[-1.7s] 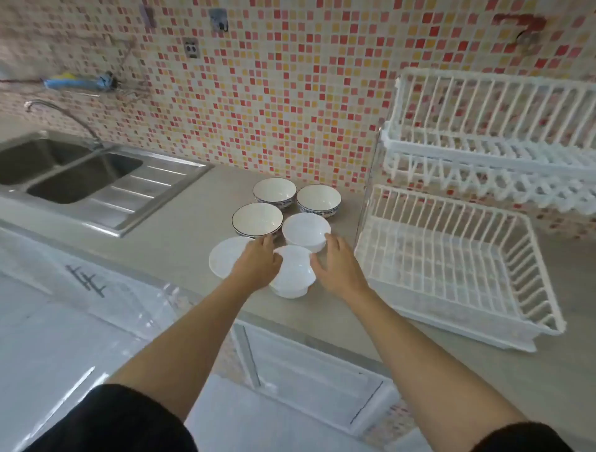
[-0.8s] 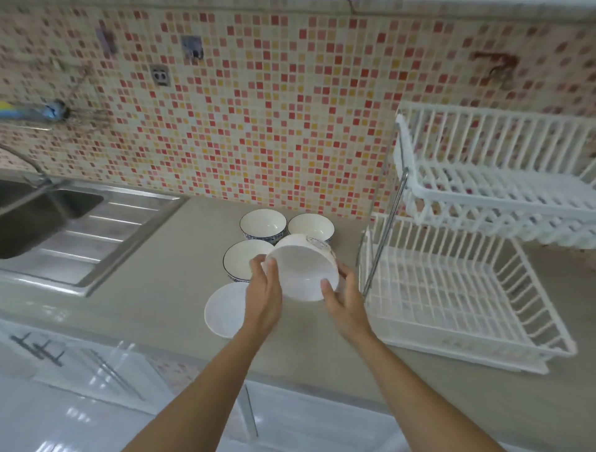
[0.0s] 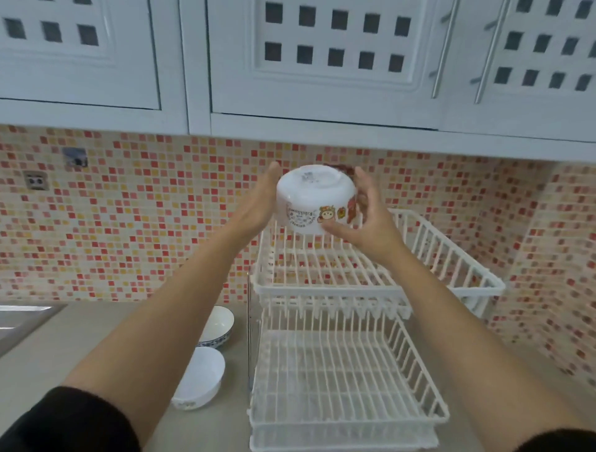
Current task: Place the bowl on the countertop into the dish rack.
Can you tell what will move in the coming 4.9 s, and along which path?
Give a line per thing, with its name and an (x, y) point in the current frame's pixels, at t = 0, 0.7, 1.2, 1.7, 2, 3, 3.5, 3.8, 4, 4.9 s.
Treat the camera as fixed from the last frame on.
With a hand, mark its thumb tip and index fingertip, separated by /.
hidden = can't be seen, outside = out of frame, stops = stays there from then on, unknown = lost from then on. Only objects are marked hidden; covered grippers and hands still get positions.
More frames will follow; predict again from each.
white bowl with cartoon bears: (316, 199) (314, 251) (314, 261) stops
white bowl with cartoon bears: outside outside outside outside outside (90, 416) (171, 197) (283, 176) (321, 206) (322, 246)
left hand: (278, 165)/(294, 187) (312, 219)/(302, 232) (311, 206)/(296, 215) (150, 216)/(143, 220) (69, 339)/(59, 351) (33, 377)/(53, 393) (117, 194)/(152, 192) unknown
right hand: (321, 228)/(352, 174) (314, 269)/(331, 233) (321, 230)/(342, 217) (182, 226)/(198, 203) (111, 335)/(141, 309) (114, 407)/(124, 381) (182, 213)/(221, 165) (298, 202)/(329, 153) (327, 226)/(346, 182) (329, 264)/(332, 220)

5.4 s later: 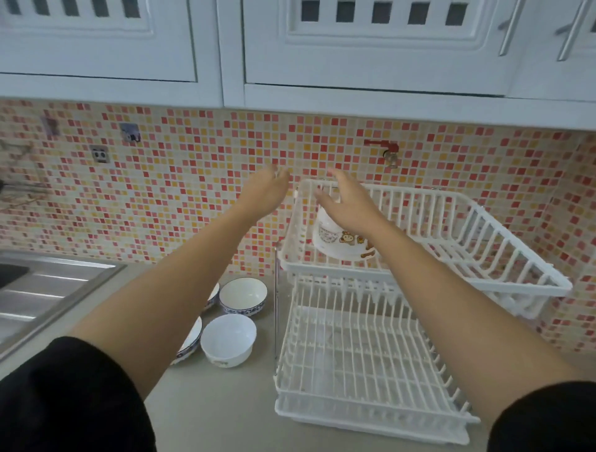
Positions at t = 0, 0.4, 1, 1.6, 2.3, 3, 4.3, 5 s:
white bowl with cartoon bears: (228, 340) (228, 340) (229, 340) (231, 362) (193, 272) (345, 197) (345, 228) (348, 228)
left hand: (280, 168)/(271, 164) (180, 230)/(181, 236) (200, 347)/(197, 349) (196, 344)/(199, 347) (137, 271)/(161, 269) (294, 175)/(328, 190) (300, 182)/(289, 175) (130, 311)/(130, 317)
right hand: (309, 187)/(322, 164) (209, 223)/(226, 205) (236, 339)/(256, 336) (242, 378)/(253, 357) (182, 302)/(209, 270) (358, 246)/(390, 167) (353, 232)/(361, 176) (177, 310)/(198, 288)

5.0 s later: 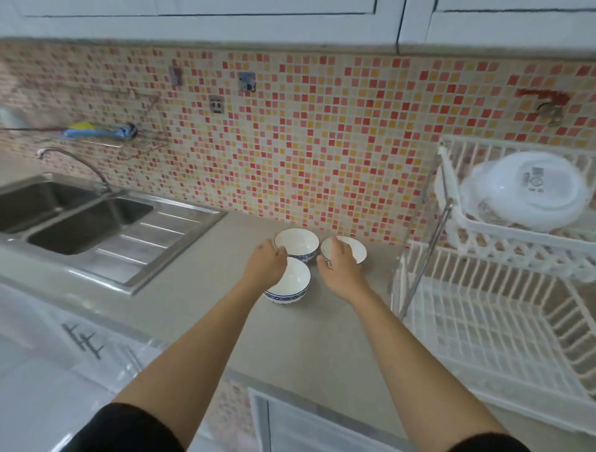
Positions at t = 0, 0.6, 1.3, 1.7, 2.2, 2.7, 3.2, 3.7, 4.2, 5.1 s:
bowl with blue geometric floral band: (289, 281) (284, 277) (283, 255) (337, 174) outside outside outside outside outside outside
left hand: (278, 251)/(272, 257) (266, 279)/(251, 269) (259, 252)/(260, 237) (285, 155)/(289, 166) (558, 90)/(575, 129) outside outside outside outside (318, 224)/(309, 227)
right hand: (319, 256)/(332, 239) (301, 282)/(313, 284) (297, 255)/(306, 253) (363, 180)/(376, 174) outside outside outside outside outside (360, 219)/(377, 207)

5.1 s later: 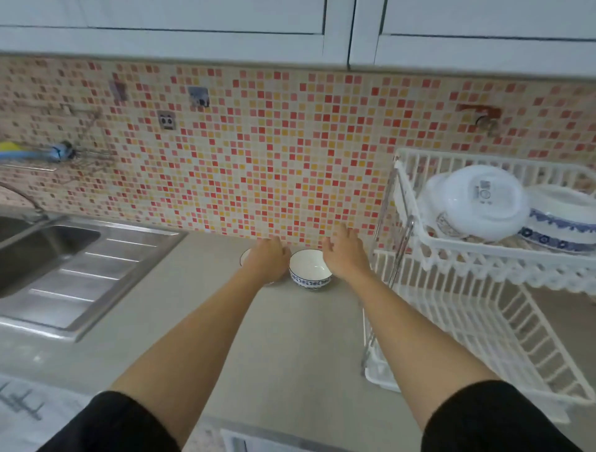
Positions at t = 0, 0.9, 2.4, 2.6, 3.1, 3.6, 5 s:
bowl with blue rose pattern: (310, 268) (312, 266) (574, 70) outside outside outside (582, 223)
left hand: (284, 245)/(275, 248) (300, 275)/(288, 270) (408, 98)/(449, 92) (570, 67)/(585, 101) outside outside/(543, 170) (336, 145)/(314, 138)
right hand: (326, 237)/(342, 223) (322, 281)/(329, 284) outside outside outside outside/(594, 166) (376, 164)/(386, 131)

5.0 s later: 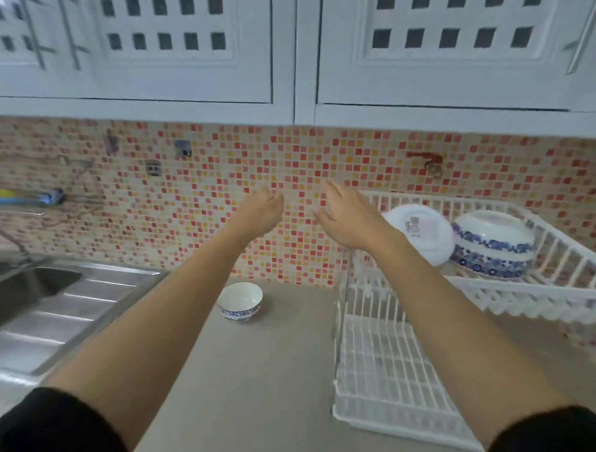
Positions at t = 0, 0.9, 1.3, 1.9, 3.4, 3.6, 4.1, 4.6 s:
bowl with blue rose pattern: (240, 301) (240, 301) (239, 299) (230, 294) (546, 197) (585, 202) (552, 235) (531, 246)
left hand: (279, 190)/(265, 183) (216, 299)/(207, 304) (221, 307)/(212, 301) (197, 304)/(199, 302) (500, 179)/(477, 157) (544, 166)/(513, 165) (546, 196)/(513, 199) (539, 210)/(497, 213)
right hand: (313, 205)/(324, 177) (253, 291)/(266, 292) (256, 304)/(261, 303) (252, 303)/(258, 287) outside/(594, 154) outside (564, 277)/(571, 193) (542, 286)/(545, 206)

